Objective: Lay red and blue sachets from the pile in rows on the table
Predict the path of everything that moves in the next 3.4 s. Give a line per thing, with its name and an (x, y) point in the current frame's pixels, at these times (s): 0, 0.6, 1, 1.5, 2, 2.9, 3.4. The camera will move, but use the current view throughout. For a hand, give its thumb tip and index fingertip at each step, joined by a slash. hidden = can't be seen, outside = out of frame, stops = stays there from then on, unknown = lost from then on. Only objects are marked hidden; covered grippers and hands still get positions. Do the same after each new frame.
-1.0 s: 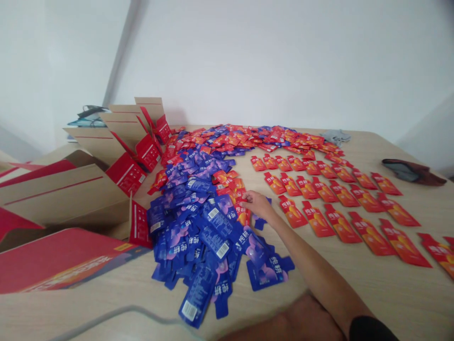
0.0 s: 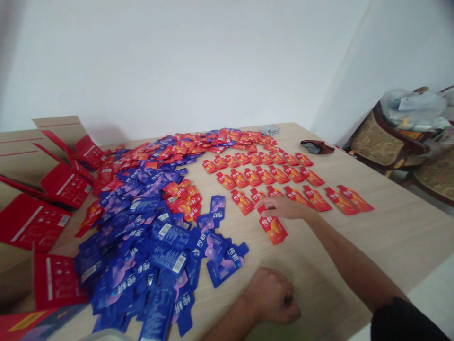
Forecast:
red sachet: (272, 226) (264, 237) (263, 232) (259, 231) stops
blue sachet: (206, 224) (206, 224) (206, 224) (206, 224) (205, 223) (272, 211) (304, 240)
left hand: (293, 311)/(286, 305) (309, 334)/(296, 326) (309, 333)/(296, 325) outside/(303, 327) (311, 335)/(303, 320) (311, 336)/(296, 324) (303, 326)/(295, 322)
right hand: (263, 216)/(257, 212) (269, 249)/(263, 238) (270, 250)/(264, 241) (242, 251)/(235, 245) (204, 226)/(202, 219) (273, 209)/(277, 202) (309, 238)/(320, 234)

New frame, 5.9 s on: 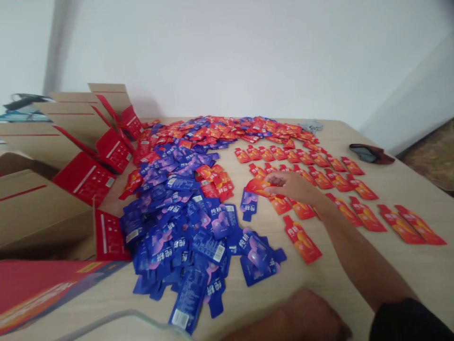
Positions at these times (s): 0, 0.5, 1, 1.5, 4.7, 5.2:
red sachet: (259, 187) (342, 254) (341, 258) (332, 248) hidden hidden
right hand: (266, 190)/(265, 186) (341, 240)/(341, 251) (343, 264)/(343, 255) (340, 262)/(334, 248) (211, 177)/(213, 172) (208, 177)/(209, 170)

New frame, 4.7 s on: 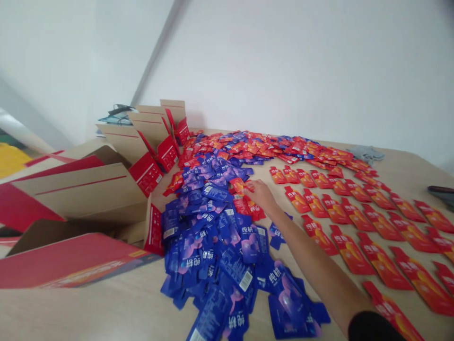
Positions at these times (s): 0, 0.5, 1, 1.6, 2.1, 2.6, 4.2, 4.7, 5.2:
red sachet: (240, 187) (238, 185) (356, 211) outside outside outside hidden hidden hidden
red sachet: hidden hidden hidden hidden hidden hidden (251, 194) (249, 193) (324, 208)
right hand: (245, 191)/(246, 187) (241, 191)/(243, 184) (371, 220)/(371, 205) outside outside outside (258, 199)/(256, 193) (249, 204)/(254, 188) (324, 198)/(324, 191)

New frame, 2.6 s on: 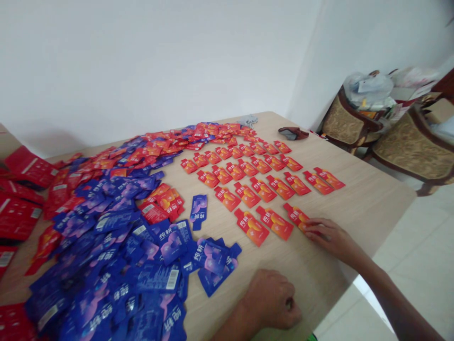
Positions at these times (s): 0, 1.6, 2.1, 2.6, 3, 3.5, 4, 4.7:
red sachet: hidden (161, 201) (163, 201) (205, 184) (316, 191) (330, 213) (330, 222) (322, 215)
right hand: (310, 234)/(304, 231) (168, 202)/(167, 198) (167, 211)/(168, 193) (201, 177)/(206, 169) (328, 189)/(324, 190) (347, 214)/(345, 214) (344, 228)/(352, 225) (332, 229)/(328, 223)

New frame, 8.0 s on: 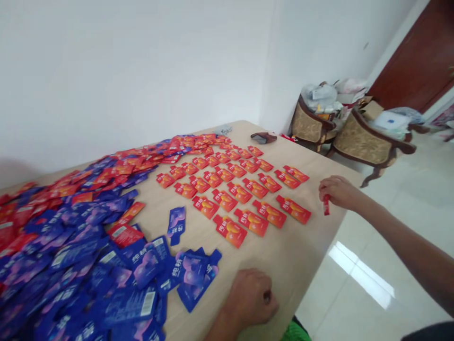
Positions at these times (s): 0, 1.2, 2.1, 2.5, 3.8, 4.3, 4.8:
red sachet: (326, 203) (313, 203) (310, 202) (308, 202) hidden hidden hidden
red sachet: (125, 235) (125, 235) (125, 235) (125, 235) (125, 235) (121, 232) (217, 188)
right hand: (328, 196)/(323, 201) (319, 214)/(315, 206) (322, 213)/(316, 207) (322, 212)/(314, 206) (130, 241)/(129, 235) (124, 246)/(121, 228) (214, 188)/(212, 190)

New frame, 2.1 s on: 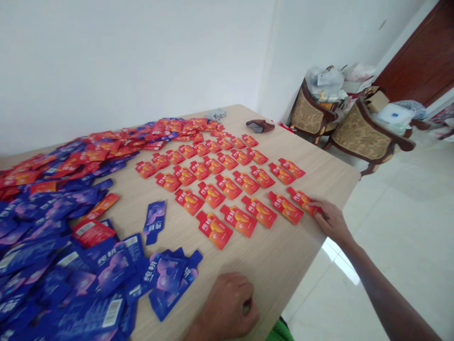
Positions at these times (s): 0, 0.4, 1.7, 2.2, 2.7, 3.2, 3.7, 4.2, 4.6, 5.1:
red sachet: (93, 231) (93, 231) (93, 231) (88, 230) (196, 186) (331, 204) (329, 194) (321, 189) (321, 189) (315, 192)
right hand: (315, 213)/(309, 206) (314, 212)/(307, 205) (96, 241)/(97, 233) (90, 246)/(88, 225) (191, 187)/(190, 189) (337, 210)/(334, 207) (339, 204)/(332, 199) (340, 192)/(330, 189) (319, 192)/(318, 187) (318, 195)/(312, 189)

